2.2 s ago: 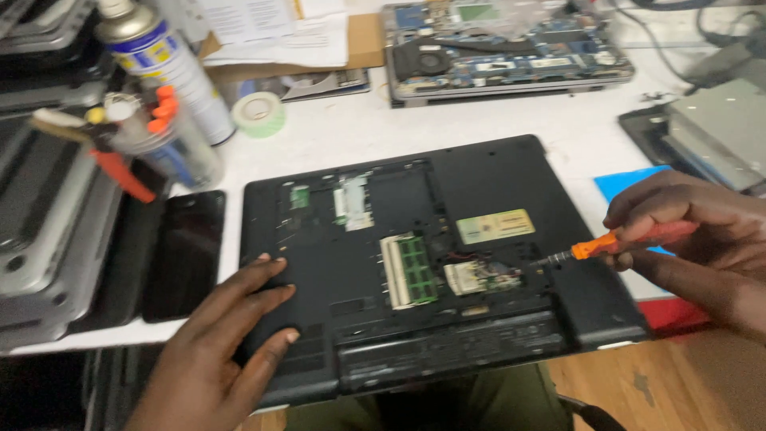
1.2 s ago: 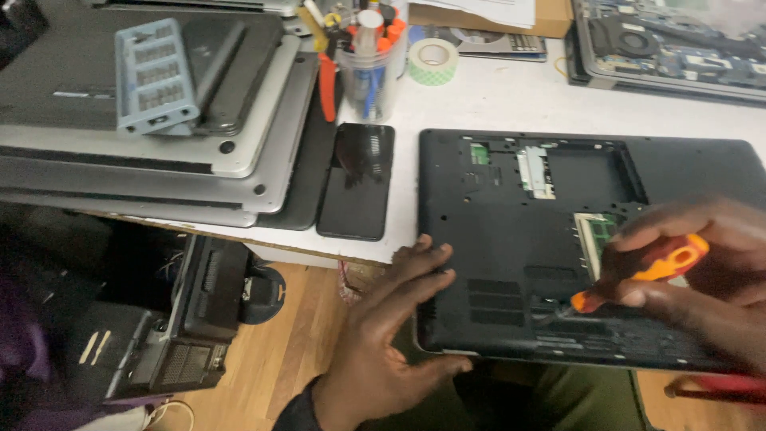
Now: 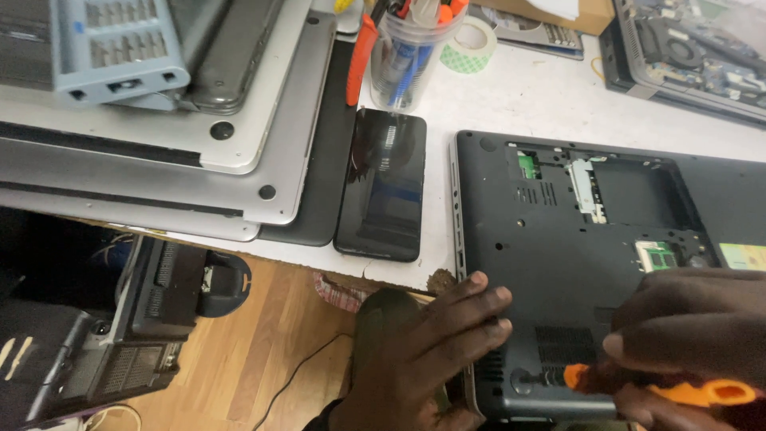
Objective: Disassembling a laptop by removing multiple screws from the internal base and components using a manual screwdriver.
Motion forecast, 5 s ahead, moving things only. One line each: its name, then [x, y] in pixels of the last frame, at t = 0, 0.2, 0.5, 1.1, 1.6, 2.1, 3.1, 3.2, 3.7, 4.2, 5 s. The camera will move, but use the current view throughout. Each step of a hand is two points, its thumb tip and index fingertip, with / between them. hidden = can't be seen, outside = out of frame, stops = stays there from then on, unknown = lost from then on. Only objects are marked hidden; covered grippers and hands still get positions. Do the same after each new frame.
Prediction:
orange and red screwdriver: [640, 387] [590, 388] [522, 390] [558, 404] [609, 412] [589, 420] [555, 428] [595, 397] [554, 406] [542, 400] [547, 404]
left hand: [476, 403]/[505, 329] [469, 395]/[501, 320] [479, 392]/[503, 320] [475, 392]/[509, 322] [534, 423]/[528, 341] [558, 414]/[549, 381] [575, 295]/[594, 238] [570, 304]/[593, 235] [572, 291]/[589, 230] [585, 288]/[587, 229] [570, 283]/[588, 230]
right hand: [613, 395]/[592, 332] [556, 402]/[570, 383] [534, 378]/[559, 390] outside outside outside outside outside [619, 430]/outside outside outside

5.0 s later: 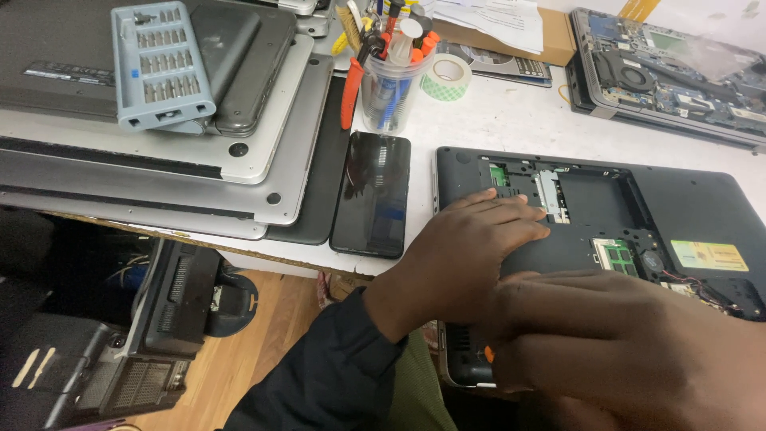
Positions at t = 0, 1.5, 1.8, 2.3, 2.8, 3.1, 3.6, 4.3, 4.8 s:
orange and red screwdriver: [490, 354] [473, 352] [478, 352] [482, 350] [484, 351] [485, 352] [487, 353] [484, 353] hidden
left hand: [534, 277]/[548, 233] [539, 283]/[547, 234] [541, 283]/[546, 232] [543, 282]/[547, 232] [543, 275]/[549, 230] [540, 271]/[543, 219] [539, 272]/[539, 214] stops
right hand: [525, 401]/[499, 389] [503, 407]/[488, 390] [513, 406]/[498, 392] [521, 387]/[498, 390] [527, 412]/[478, 383] [506, 392]/[493, 378] [527, 408]/[492, 381] [532, 392]/[502, 387] [526, 391]/[483, 397]

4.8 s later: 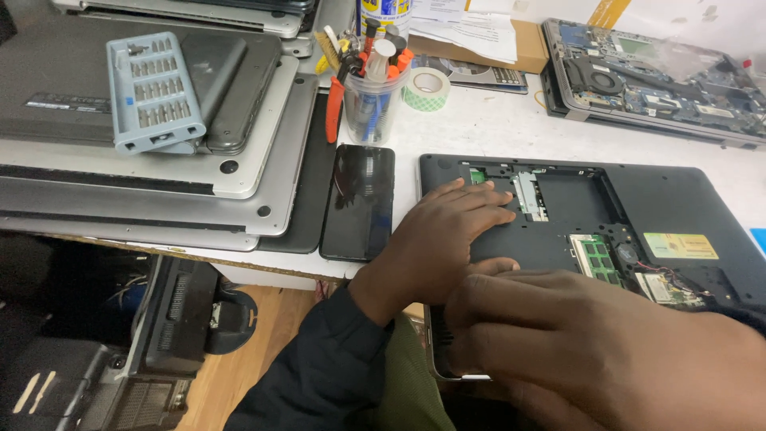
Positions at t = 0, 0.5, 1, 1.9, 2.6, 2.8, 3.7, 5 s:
right hand: [487, 372]/[455, 384] [504, 376]/[468, 387] [487, 382]/[471, 393] [497, 363]/[488, 387] [494, 357]/[485, 382] [494, 362]/[481, 380] [483, 365]/[478, 383] [483, 372]/[484, 386]

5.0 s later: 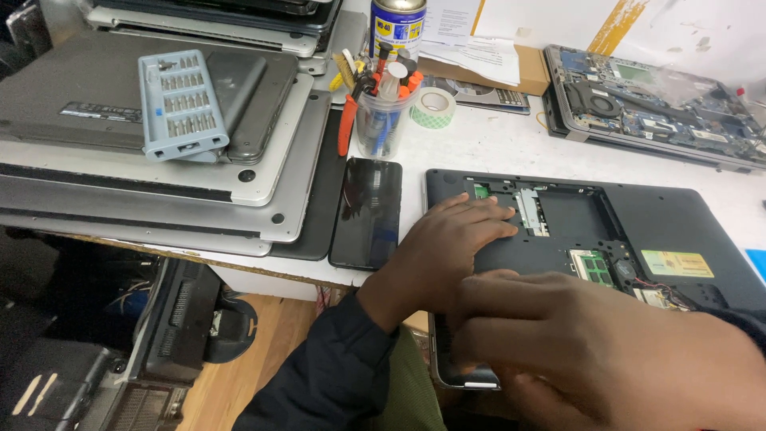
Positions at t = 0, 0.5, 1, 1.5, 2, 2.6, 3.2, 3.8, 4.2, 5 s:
right hand: [488, 367]/[488, 383] [478, 370]/[469, 383] [478, 375]/[452, 378] [489, 362]/[471, 377] [483, 361]/[462, 370] [477, 359]/[469, 378] [475, 375]/[446, 369] [487, 359]/[466, 374] [481, 362]/[463, 377] [466, 365]/[457, 363]

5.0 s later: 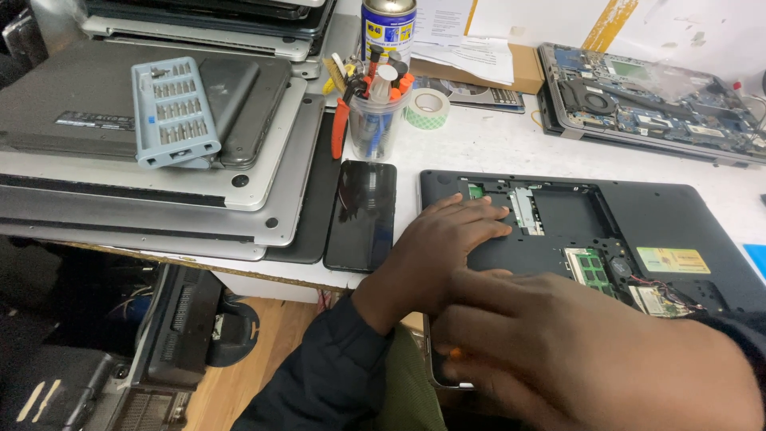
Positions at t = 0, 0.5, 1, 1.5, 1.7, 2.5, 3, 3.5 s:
orange and red screwdriver: [455, 352] hidden hidden hidden hidden [663, 245] [733, 237] [717, 243]
left hand: [512, 277]/[511, 229] [513, 278]/[511, 228] [502, 279]/[511, 231] [512, 274]/[511, 231] [511, 275]/[511, 231] [477, 239]/[501, 217] [493, 302]/[496, 274] [465, 325]/[477, 307]
right hand: [455, 365]/[448, 363] [463, 376]/[448, 377] [488, 358]/[468, 380] [492, 358]/[466, 380] [491, 362]/[466, 382] [676, 250]/[648, 249] [738, 247]/[714, 228] [731, 237]/[721, 214]

